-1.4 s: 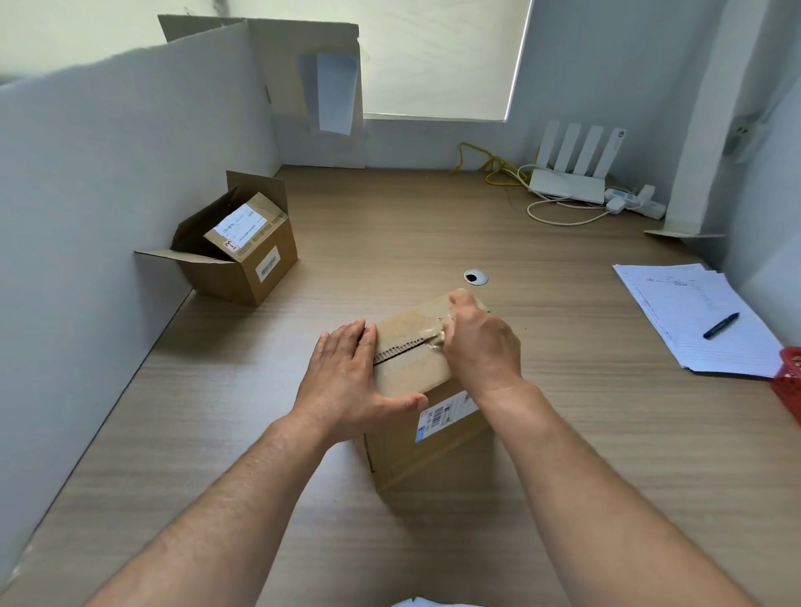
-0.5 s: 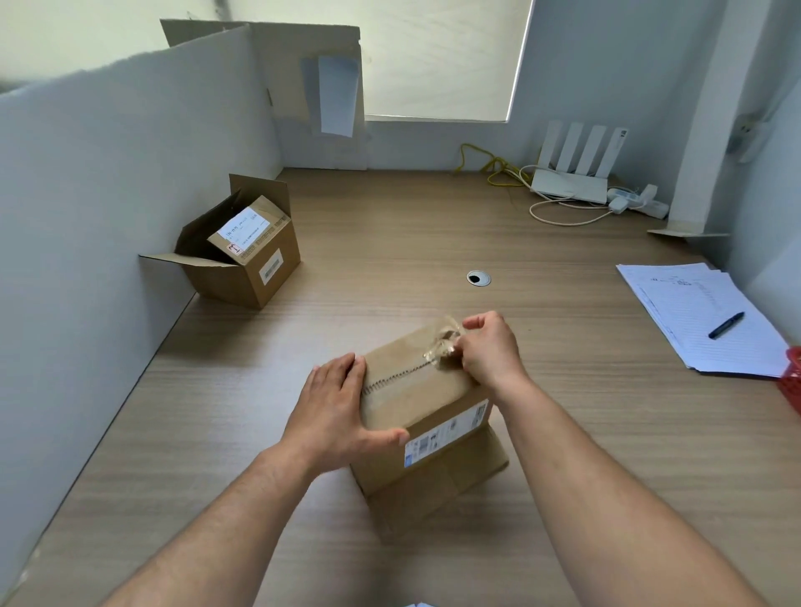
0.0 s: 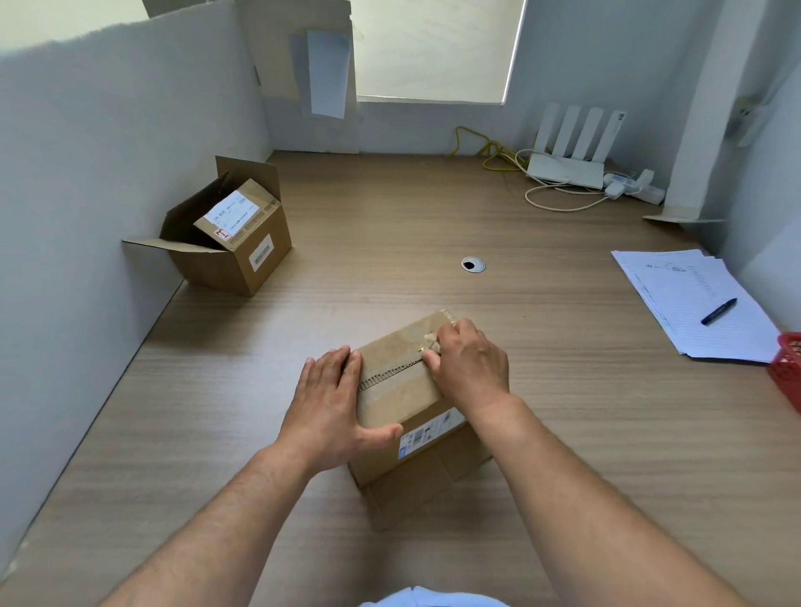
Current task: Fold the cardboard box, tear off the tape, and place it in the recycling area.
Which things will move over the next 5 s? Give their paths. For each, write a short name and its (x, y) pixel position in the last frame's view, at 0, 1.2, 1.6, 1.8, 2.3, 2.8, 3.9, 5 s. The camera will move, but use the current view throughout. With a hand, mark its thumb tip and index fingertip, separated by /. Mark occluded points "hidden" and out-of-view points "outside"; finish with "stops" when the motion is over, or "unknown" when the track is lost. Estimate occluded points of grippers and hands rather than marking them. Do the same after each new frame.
brown cardboard box with blue-and-white label: (407, 405) (379, 421) (357, 429) (359, 432) (358, 434) (363, 431) (367, 425) (366, 433)
crumpled strip of clear packing tape: (433, 342) (453, 361) (432, 371) (424, 367) (429, 377) (432, 350) (429, 336) (435, 354)
left hand: (403, 424)/(355, 338) (394, 437)/(378, 330) (427, 443)/(398, 334) (429, 445)/(399, 338) (410, 447)/(396, 348) (408, 403)/(397, 339) (415, 379)/(394, 328) (411, 412)/(382, 330)
right hand: (423, 343)/(441, 330) (474, 357)/(467, 359) (443, 359)/(448, 392) (419, 363)/(453, 350) (427, 353)/(438, 378) (437, 332)/(440, 363) (444, 370)/(452, 379) (446, 381)/(446, 381)

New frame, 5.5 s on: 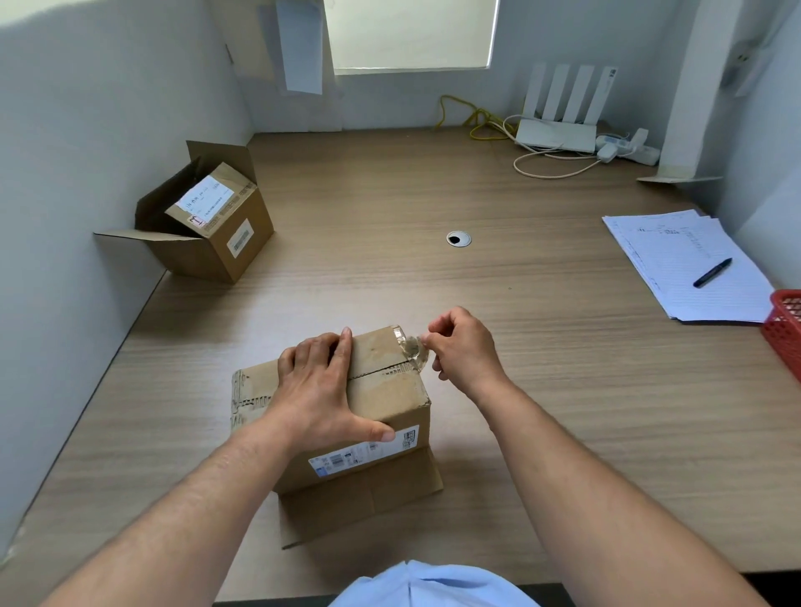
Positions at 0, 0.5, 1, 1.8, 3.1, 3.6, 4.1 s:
brown cardboard box with blue-and-white label: (343, 423) (342, 408) (332, 364) stops
crumpled strip of clear packing tape: (413, 347) (432, 355) (436, 386) stops
left hand: (395, 432)/(347, 320) (394, 434)/(360, 314) (377, 458)/(355, 337) (378, 464)/(363, 341) (377, 456)/(358, 338) stops
right hand: (425, 334)/(430, 333) (453, 304)/(442, 328) (423, 322)/(405, 327) (408, 342)/(421, 341) (427, 336)/(410, 337) stops

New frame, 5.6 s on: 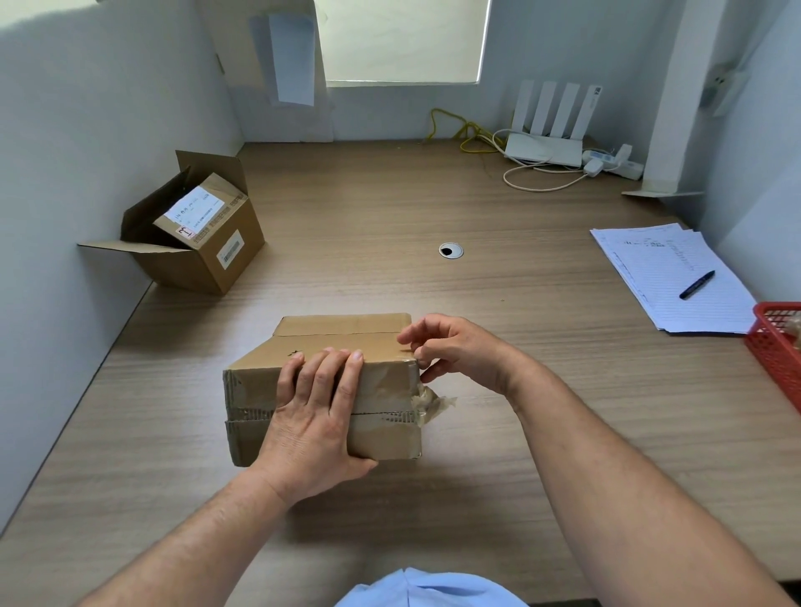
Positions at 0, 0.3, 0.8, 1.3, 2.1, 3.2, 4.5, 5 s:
brown cardboard box with blue-and-white label: (328, 383) (330, 384) (313, 395) (320, 415) (312, 423) (624, 397) (667, 402) (566, 441)
crumpled strip of clear packing tape: (429, 403) (431, 404) (403, 346) (400, 341) (405, 362) (760, 343) outside hidden
left hand: (372, 476)/(352, 359) (373, 479)/(355, 360) (370, 427)/(323, 313) (379, 419)/(332, 316) (373, 426)/(331, 321) (699, 422)/(635, 301) (741, 406)/(664, 309) (624, 446)/(541, 342)
right hand: (418, 355)/(400, 348) (409, 355)/(406, 357) (411, 307)/(412, 318) (408, 305)/(398, 294) (417, 355)/(413, 361) (748, 342)/(756, 333) outside (594, 383)/(601, 335)

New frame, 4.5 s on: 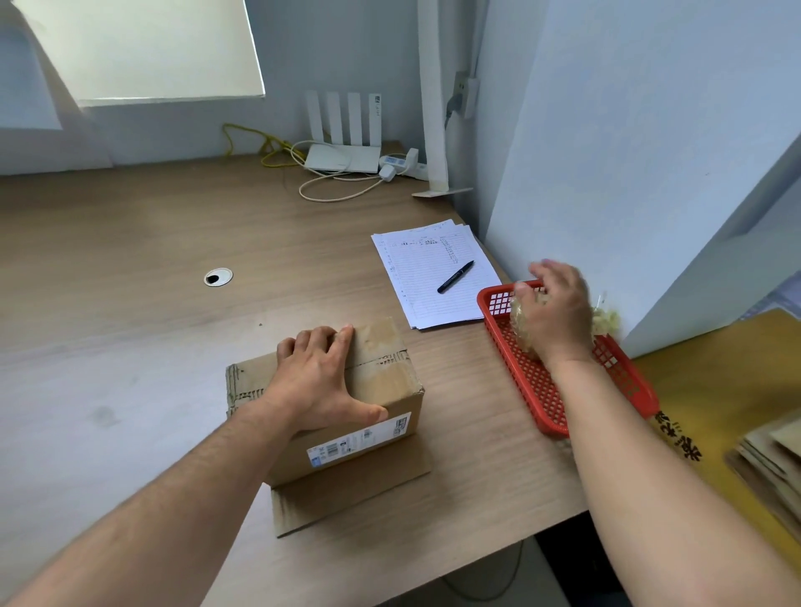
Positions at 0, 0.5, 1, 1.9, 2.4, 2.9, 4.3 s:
brown cardboard box with blue-and-white label: (333, 418) (202, 493) (163, 496) (194, 455) (191, 462) (199, 454) (199, 400)
left hand: (384, 411)/(350, 318) (217, 496)/(186, 384) (101, 519)/(1, 456) (70, 456)/(101, 457) (108, 539)/(63, 438) (165, 432)/(102, 403) outside/(100, 388)
right hand: (521, 282)/(532, 267) (248, 417)/(277, 359) (230, 435)/(257, 365) (268, 344)/(294, 348) (227, 378)/(293, 355) (282, 357)/(274, 380) (320, 325)/(297, 345)

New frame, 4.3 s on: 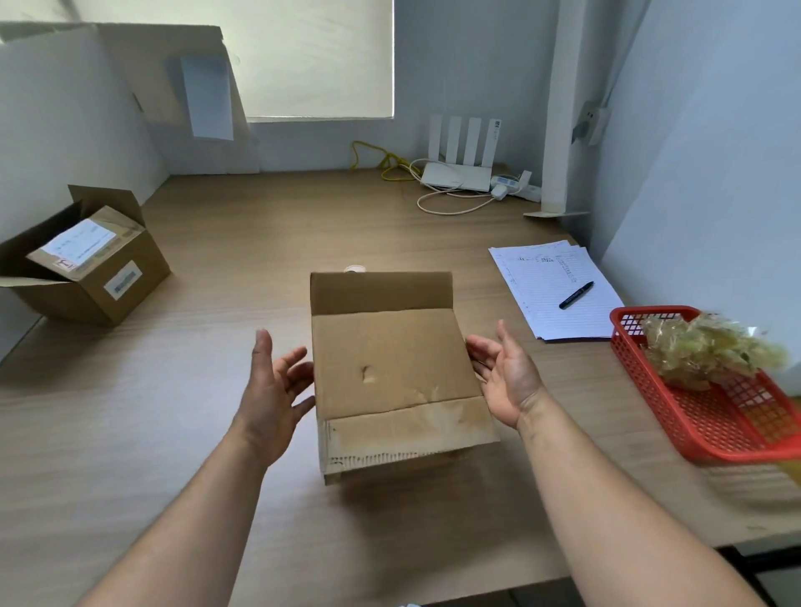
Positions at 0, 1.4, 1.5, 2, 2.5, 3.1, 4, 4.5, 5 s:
brown cardboard box with blue-and-white label: (390, 369) (363, 433) (362, 438) (368, 462) (374, 459) (361, 455) (800, 590) outside outside
left hand: (263, 330)/(312, 348) (286, 441)/(254, 403) (313, 450)/(287, 407) (315, 465)/(299, 429) (316, 466)/(302, 437) (295, 476)/(221, 469) outside outside outside
right hand: (495, 319)/(460, 336) (381, 442)/(383, 406) (376, 448)/(381, 412) (325, 415)/(337, 376) (336, 404)/(340, 376) (408, 461)/(467, 452) outside unknown

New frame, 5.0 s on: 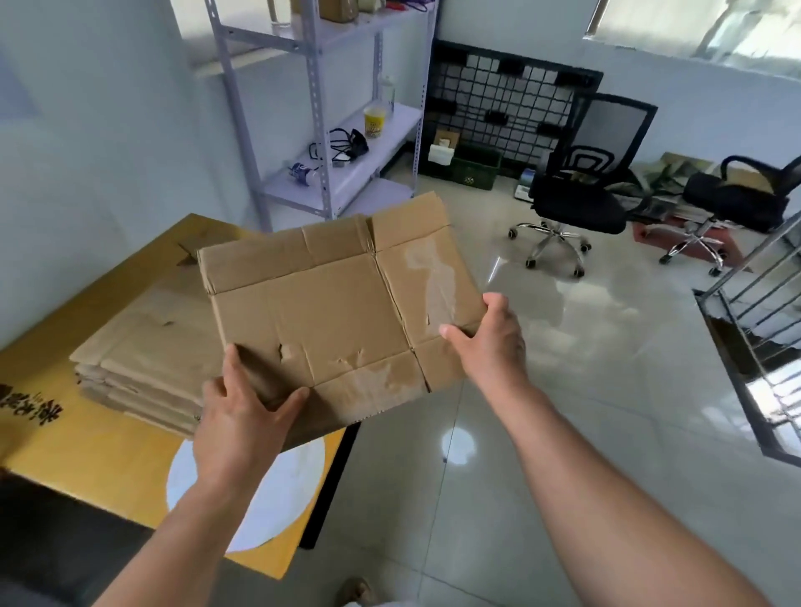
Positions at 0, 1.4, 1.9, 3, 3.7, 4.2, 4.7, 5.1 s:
brown cardboard box with blue-and-white label: (343, 318) (209, 379) (234, 380) (187, 356) (187, 356) hidden hidden hidden
left hand: (305, 389)/(229, 346) (232, 364)/(140, 380) (215, 333)/(162, 324) (263, 410)/(212, 431) outside unknown
right hand: (443, 325)/(486, 298) (285, 273)/(295, 253) (222, 308)/(195, 295) (253, 365)/(244, 361) outside unknown

